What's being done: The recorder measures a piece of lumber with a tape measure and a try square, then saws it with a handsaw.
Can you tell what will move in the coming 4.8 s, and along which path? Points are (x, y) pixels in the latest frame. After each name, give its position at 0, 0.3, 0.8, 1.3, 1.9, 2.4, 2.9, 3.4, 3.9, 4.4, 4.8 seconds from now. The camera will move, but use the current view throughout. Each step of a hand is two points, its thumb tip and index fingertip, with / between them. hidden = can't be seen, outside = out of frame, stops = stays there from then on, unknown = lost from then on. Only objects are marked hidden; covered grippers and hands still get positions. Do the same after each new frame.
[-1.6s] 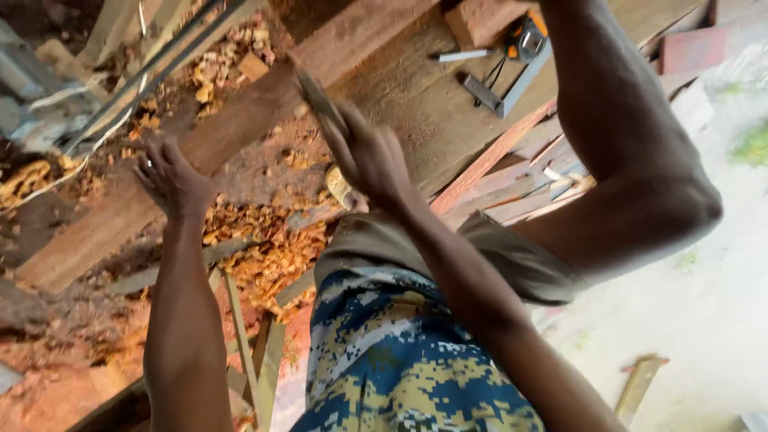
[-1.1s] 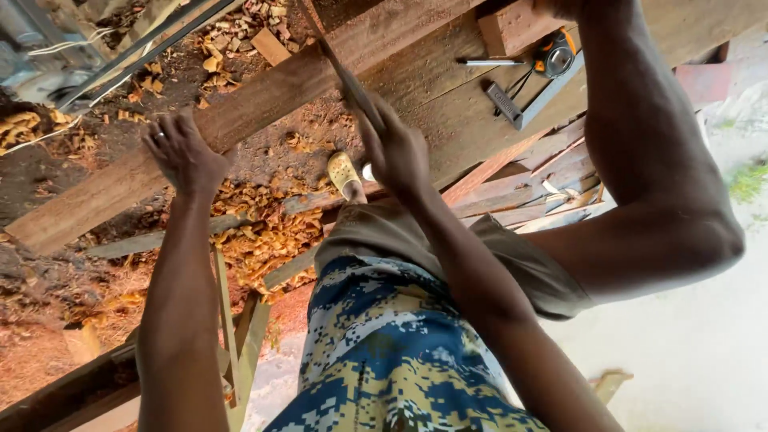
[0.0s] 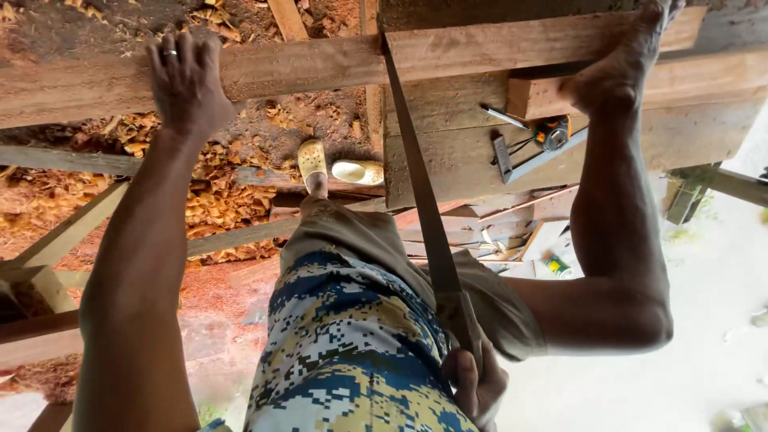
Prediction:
handsaw: (426, 204) (399, 43) (409, 143) (418, 206) (388, 14) (429, 210) (441, 124) (419, 32) (411, 124) (420, 209) (411, 41)
long reddish lumber plank: (300, 66) (296, 60) (306, 68) (300, 63) (315, 62) (315, 65) (320, 53) (317, 47) (314, 55) (316, 63) (316, 51)
left hand: (245, 104)/(207, 45) (247, 109)/(201, 42) (231, 101)/(208, 40) (236, 98)/(191, 43) (304, 109)/(271, 17) (320, 92)/(295, 31) (318, 94)/(298, 26) (314, 86)/(292, 19) (319, 93)/(297, 23) (318, 98)/(294, 33) (320, 88)/(298, 26)
right hand: (469, 353)/(469, 320) (409, 86)/(403, 82) (437, 253)/(438, 241) (450, 343)/(455, 307) (396, 59)/(398, 39) (461, 342)/(467, 305) (436, 226)/(454, 194) (405, 113)/(412, 87) (418, 219)/(426, 191) (446, 331)/(453, 296) (411, 94)/(407, 78)

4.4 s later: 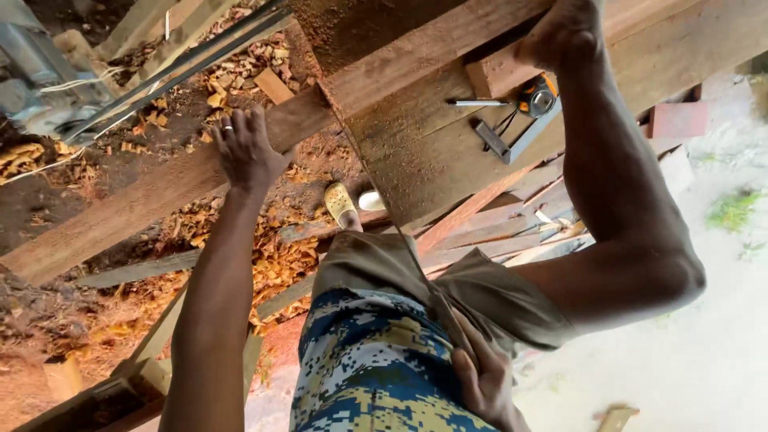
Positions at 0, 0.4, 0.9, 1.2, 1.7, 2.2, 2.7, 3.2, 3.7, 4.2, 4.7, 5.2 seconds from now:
handsaw: (396, 226) (328, 80) (337, 110) (321, 88) (401, 235) (346, 147) (319, 86) (380, 187) (385, 210) (322, 110) (314, 70) (312, 77)
left hand: (297, 153)/(256, 109) (294, 144)/(255, 102) (296, 151)/(255, 103) (296, 152)/(257, 110) (302, 152)/(265, 103) (299, 154)/(261, 107) (297, 151)/(259, 108) (300, 150)/(261, 104) (300, 155)/(259, 107) (290, 146)/(255, 100) (287, 142)/(258, 100) (278, 162)/(241, 112)
right hand: (455, 341)/(456, 302) (345, 125)/(343, 111) (365, 179)/(364, 154) (339, 135)/(340, 116) (470, 361)/(464, 321) (391, 223)/(390, 194) (352, 132)/(345, 114) (449, 282)/(435, 265) (449, 333)/(446, 300) (360, 165)/(352, 150) (347, 121)/(345, 105) (335, 113)/(338, 99)

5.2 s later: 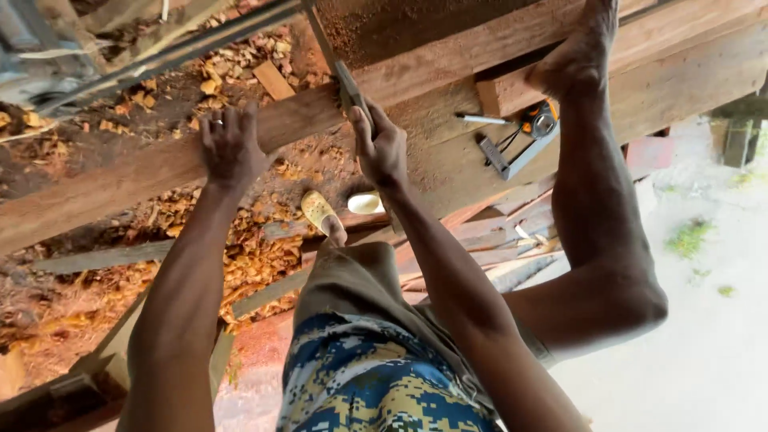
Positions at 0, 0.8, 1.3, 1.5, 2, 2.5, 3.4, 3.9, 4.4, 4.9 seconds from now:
handsaw: (337, 70) (359, 112) (398, 209) (349, 92) (401, 210) (385, 173) (398, 220) (380, 171) (328, 35) (336, 58)
long reddish lumber plank: (294, 118) (292, 108) (291, 109) (290, 110) (290, 113) (290, 110) (292, 109) (292, 109) (297, 99) (290, 110)
left hand: (283, 151)/(253, 95) (279, 145)/(247, 91) (280, 148)/(252, 94) (279, 146)/(248, 88) (280, 151)/(250, 91) (283, 152)/(249, 98) (282, 145)/(250, 91) (285, 148)/(249, 95) (288, 142)/(239, 86) (164, 145)/(172, 133)
right hand: (358, 110)/(359, 95) (381, 157)/(378, 139) (453, 331)/(453, 293) (377, 152)/(379, 131) (463, 336)/(459, 296) (431, 264)/(428, 233) (448, 337)/(446, 302) (431, 281)/(430, 251) (355, 95)/(353, 88) (360, 112)/(361, 94)

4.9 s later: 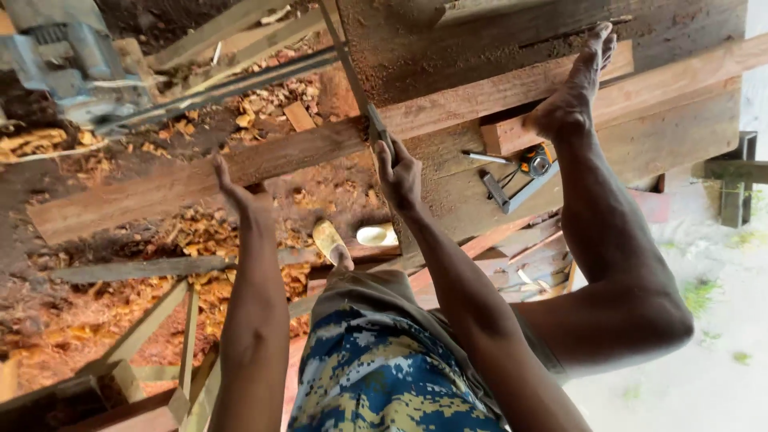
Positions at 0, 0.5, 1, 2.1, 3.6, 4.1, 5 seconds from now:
handsaw: (364, 102) (364, 86) (377, 128) (378, 145) (373, 121) (376, 137) (376, 134)
left hand: (210, 166)/(216, 158) (203, 140)/(209, 142) (200, 153)/(207, 158) (201, 135)/(213, 144) (326, 192)/(280, 149) (313, 176)/(270, 141) (311, 174)/(272, 139)
right hand: (380, 145)/(382, 132) (380, 126)/(382, 114) (400, 178)/(399, 166) (402, 196)/(401, 182) (393, 149)/(394, 144) (393, 170)/(393, 157) (389, 158)/(387, 154)

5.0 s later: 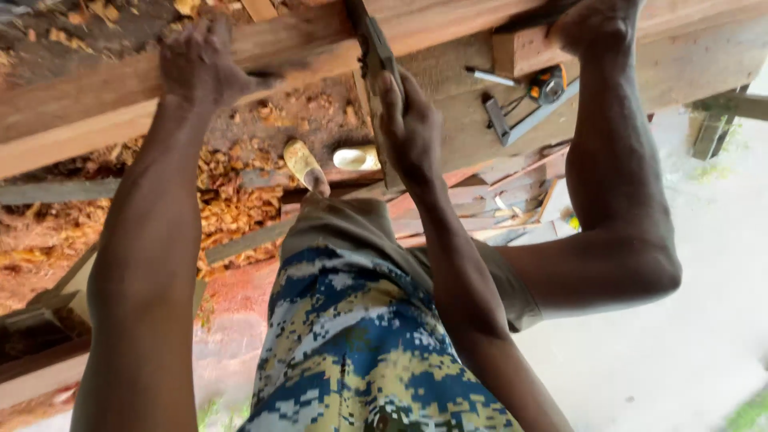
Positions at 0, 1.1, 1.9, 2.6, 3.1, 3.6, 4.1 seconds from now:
handsaw: (372, 42) (401, 154) (363, 35) (376, 43) (404, 156) (398, 151) (367, 23)
left hand: (282, 90)/(226, 35) (278, 91)/(225, 31) (274, 86)/(221, 49) (278, 82)/(221, 33) (274, 83)/outside (271, 82)/(230, 3) (275, 88)/(223, 32)
right hand: (388, 79)/(384, 72) (453, 264)/(449, 238) (387, 89)/(385, 69) (393, 68)/(382, 56) (464, 283)/(458, 251) (452, 282)/(452, 248) (380, 55)/(384, 39)

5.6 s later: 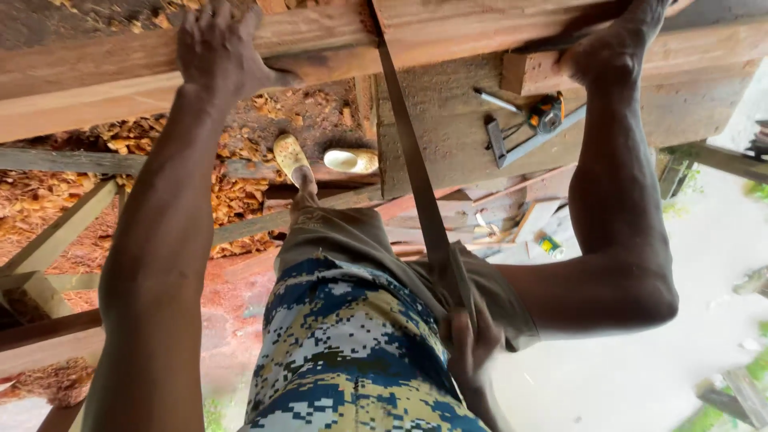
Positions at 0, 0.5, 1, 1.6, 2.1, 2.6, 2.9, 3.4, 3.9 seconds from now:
handsaw: (419, 174) (420, 168) (399, 50) (394, 34) (409, 144) (418, 180) (391, 54) (413, 176) (409, 150)
right hand: (463, 313)/(460, 281) (455, 286)/(452, 254) (417, 106)/(418, 82) (400, 62)/(399, 52) (441, 251)/(435, 241) (464, 330)/(462, 293) (404, 98)/(399, 80) (456, 311)/(453, 276) (442, 291)/(445, 258)

